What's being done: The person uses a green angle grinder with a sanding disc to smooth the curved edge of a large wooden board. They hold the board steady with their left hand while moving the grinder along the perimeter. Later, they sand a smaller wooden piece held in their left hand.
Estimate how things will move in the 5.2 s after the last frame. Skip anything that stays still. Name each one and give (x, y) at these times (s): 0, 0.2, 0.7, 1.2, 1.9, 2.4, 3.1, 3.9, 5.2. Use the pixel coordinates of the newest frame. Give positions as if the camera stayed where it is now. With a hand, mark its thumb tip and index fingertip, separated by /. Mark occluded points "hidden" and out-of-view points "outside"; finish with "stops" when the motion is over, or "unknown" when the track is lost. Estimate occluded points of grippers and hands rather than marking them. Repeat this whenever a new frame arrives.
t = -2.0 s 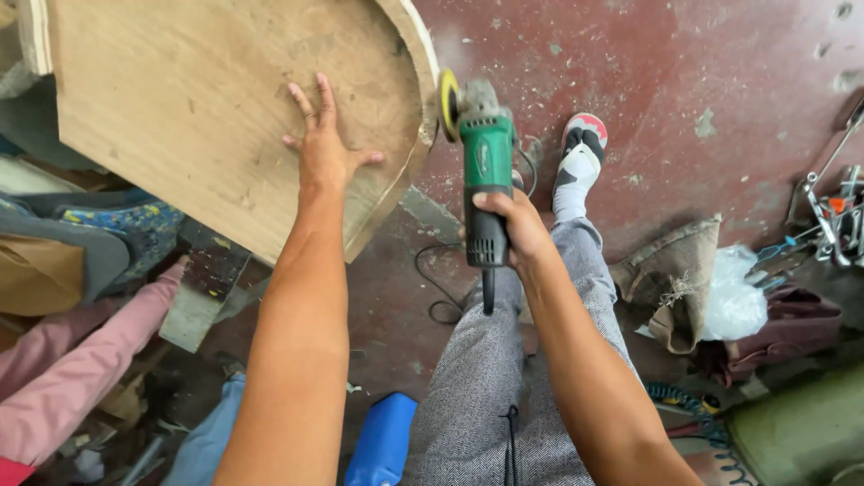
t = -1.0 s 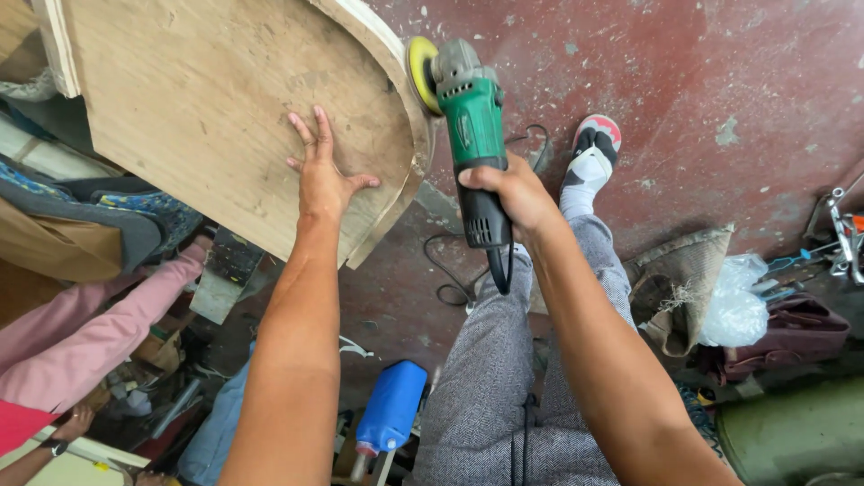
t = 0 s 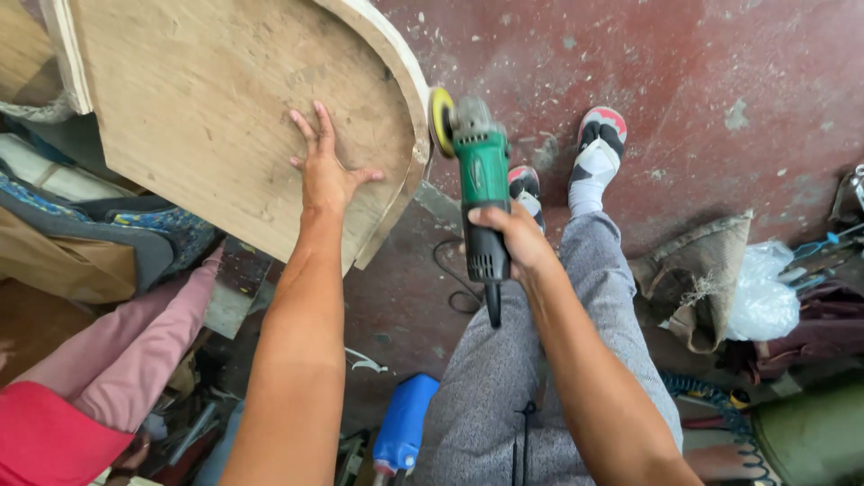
green angle grinder: (483, 182) (481, 181) (479, 155) (479, 119) (581, 61) (582, 155) (489, 144) (466, 99) (457, 76)
curved plywood board with raised rim: (247, 108) (248, 110) (248, 111) (251, 118) (274, 148) (286, 146) (239, 127) (229, 112) (231, 103)
left hand: (384, 177)/(318, 103) (383, 175)/(317, 101) (388, 172)/(314, 99) (390, 179)/(325, 106) (391, 171)/(332, 103) (393, 235)/(382, 193) (381, 160)/(311, 75) (388, 168)/(320, 87) (389, 165)/(325, 90)
right hand: (465, 218)/(471, 210) (461, 216)/(466, 207) (471, 192)/(474, 186) (468, 164)/(478, 159) (567, 107)/(580, 111) (570, 189)/(572, 193) (480, 186)/(488, 179) (448, 140)/(461, 141) (444, 120)/(454, 126)

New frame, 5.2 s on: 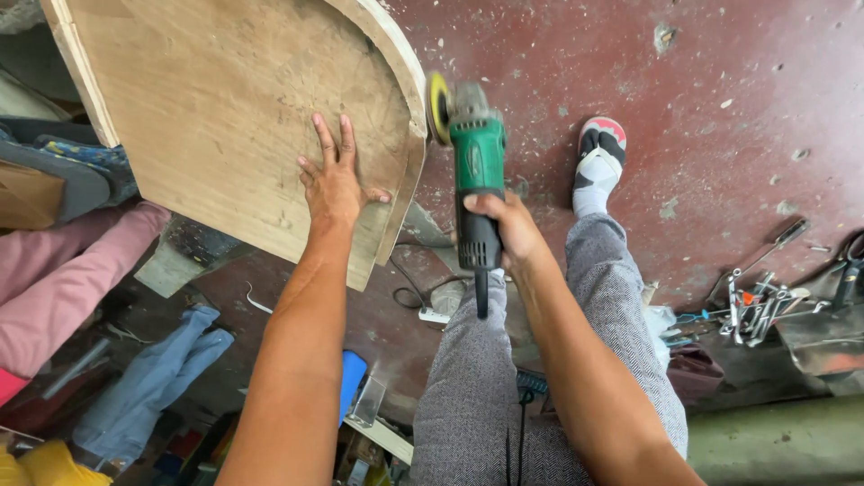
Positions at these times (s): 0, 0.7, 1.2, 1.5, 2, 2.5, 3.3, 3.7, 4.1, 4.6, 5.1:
green angle grinder: (478, 170) (452, 218) (448, 224) (452, 188) (451, 203) (454, 221) (467, 188) (467, 220) (506, 255) (442, 244) (444, 232)
curved plywood board with raised rim: (250, 111) (253, 118) (251, 118) (252, 117) (248, 113) (247, 111) (241, 106) (239, 113) (245, 143) (232, 129) (250, 105)
left hand: (389, 201)/(345, 118) (385, 187)/(333, 104) (382, 184)/(330, 101) (382, 185)/(329, 101) (383, 188)/(330, 104) (382, 194)/(336, 107) (384, 198)/(339, 111) (385, 196)/(339, 110) (368, 200)/(335, 117) (362, 197)/(337, 115) (361, 198)/(342, 106)
right hand: (460, 206)/(463, 205) (437, 249)/(439, 240) (434, 255)/(431, 248) (435, 218)/(434, 213) (439, 235)/(435, 225) (430, 251)/(436, 243) (449, 221)/(451, 217) (453, 250)/(456, 247) (493, 276)/(487, 259) (431, 271)/(416, 263) (421, 259)/(425, 250)

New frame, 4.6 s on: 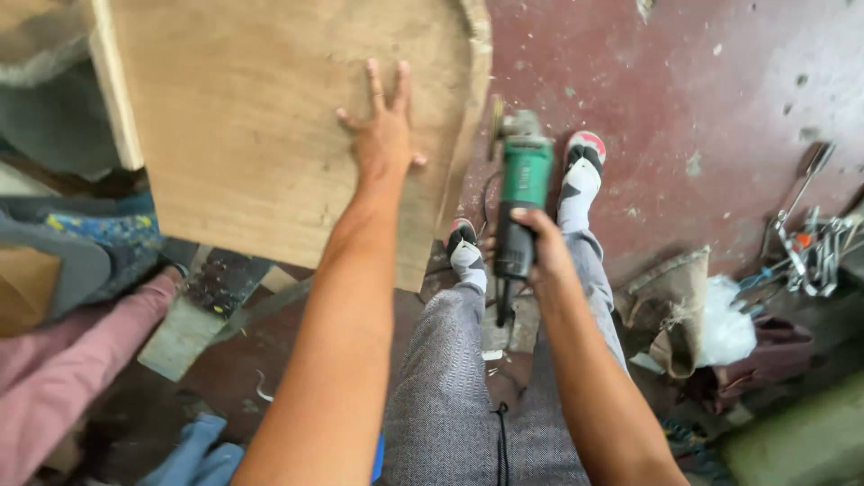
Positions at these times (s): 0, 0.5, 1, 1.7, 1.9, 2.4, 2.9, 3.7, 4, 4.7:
green angle grinder: (522, 186) (529, 160) (529, 144) (521, 170) (522, 131) (519, 141) (506, 174) (501, 194) (507, 174) (587, 220)
curved plywood board with raised rim: (290, 94) (308, 65) (313, 62) (315, 56) (312, 57) (316, 57) (307, 68) (318, 63) (314, 63) (314, 85)
left hand: (425, 159)/(397, 63) (420, 167)/(394, 67) (418, 170)/(391, 70) (412, 164)/(387, 62) (410, 162)/(386, 58) (407, 162)/(384, 61) (407, 160)/(380, 56) (406, 160)/(378, 54) (406, 163)/(379, 56) (415, 170)/(381, 90)
right hand: (517, 217)/(493, 223) (515, 187)/(509, 191) (516, 166)/(507, 170) (515, 197)/(507, 203) (510, 162)/(506, 166) (508, 169)/(504, 169) (494, 203)/(489, 204) (493, 222)/(483, 216) (498, 204)/(489, 199) (567, 252)/(563, 246)

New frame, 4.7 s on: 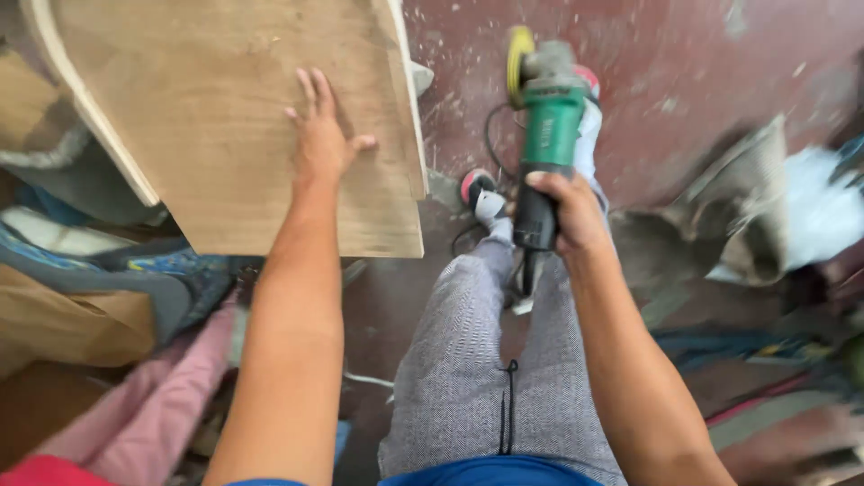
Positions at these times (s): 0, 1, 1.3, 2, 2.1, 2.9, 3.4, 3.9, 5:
green angle grinder: (549, 138) (569, 176) (583, 194) (567, 250) (559, 233) outside hidden hidden outside
curved plywood board with raised rim: (243, 88) (256, 126) (265, 134) (219, 118) (216, 122) (130, 19) outside outside outside
left hand: (374, 139)/(311, 69) (421, 228)/(378, 190) (388, 260)/(356, 220) (223, 227)/(206, 198) (219, 221)/(209, 194) (123, 107)/(125, 103) outside outside unknown
right hand: (532, 180)/(534, 174) (551, 227)/(558, 220) (559, 241)/(572, 228) (529, 309)/(552, 285) (530, 298)/(551, 269) outside outside unknown

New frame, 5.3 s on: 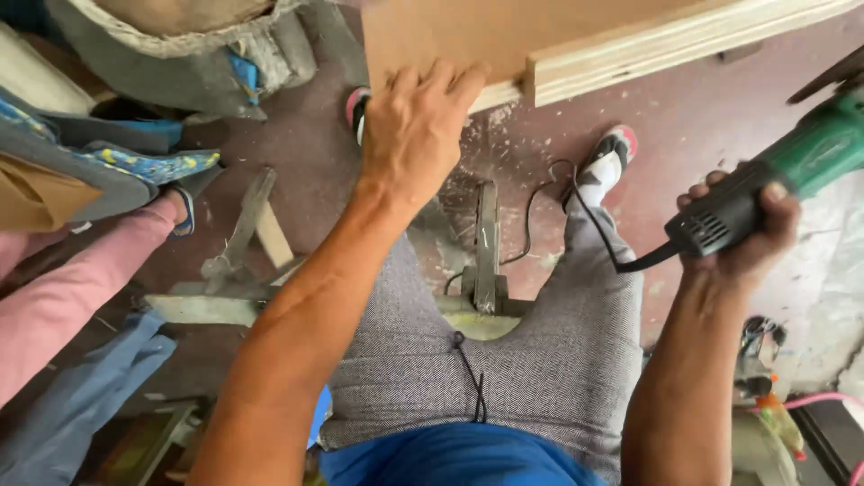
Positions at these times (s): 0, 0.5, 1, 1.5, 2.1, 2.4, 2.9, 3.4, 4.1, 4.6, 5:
green angle grinder: (797, 162) (803, 184) (727, 152) (632, 181) (561, 218) (585, 218) (540, 236) (482, 247) (554, 243) (486, 237) (477, 251)
curved plywood board with raised rim: (581, 34) (501, 64) (466, 100) (453, 126) (443, 128) (446, 135) (448, 143) (451, 148) (455, 144) (447, 136) (445, 139)
left hand: (461, 88)/(485, 57) (357, 177)/(350, 155) (347, 182)/(329, 155) (359, 164)/(325, 165) (365, 162)/(331, 163) (369, 166)/(335, 170) (372, 170)/(339, 173) (376, 169)/(343, 175) (375, 160)/(347, 163) stops
right hand: (773, 194)/(747, 170) (757, 221)/(733, 203) (666, 195)/(681, 170) (586, 218)/(637, 190) (537, 255)/(569, 225) (553, 251)/(591, 227) (517, 269)/(547, 236) (469, 279)/(494, 250) (529, 276)/(561, 247) (468, 273)/(500, 234) (463, 283)/(491, 254)

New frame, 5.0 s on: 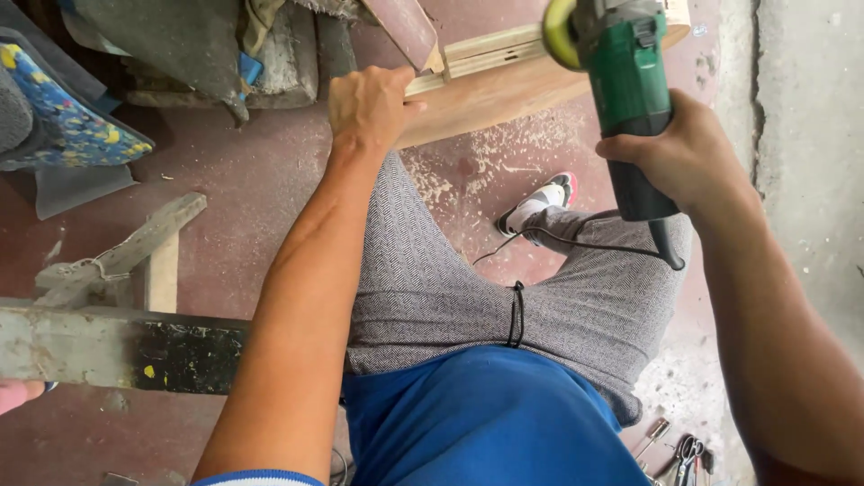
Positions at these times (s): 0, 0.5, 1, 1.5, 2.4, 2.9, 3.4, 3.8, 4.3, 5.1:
green angle grinder: (630, 92) (604, 94) (581, 94) (569, 92) (586, 94) (603, 95) (560, 91) (586, 85) (631, 75) (563, 81)
right hand: (600, 147)/(624, 122) (578, 150)/(602, 121) (557, 154)/(579, 121) (549, 156)/(573, 115) (560, 154)/(588, 117) (577, 153)/(601, 121) (544, 159)/(568, 108) (563, 150)/(590, 104) (602, 137)/(629, 104) (547, 151)/(573, 102)

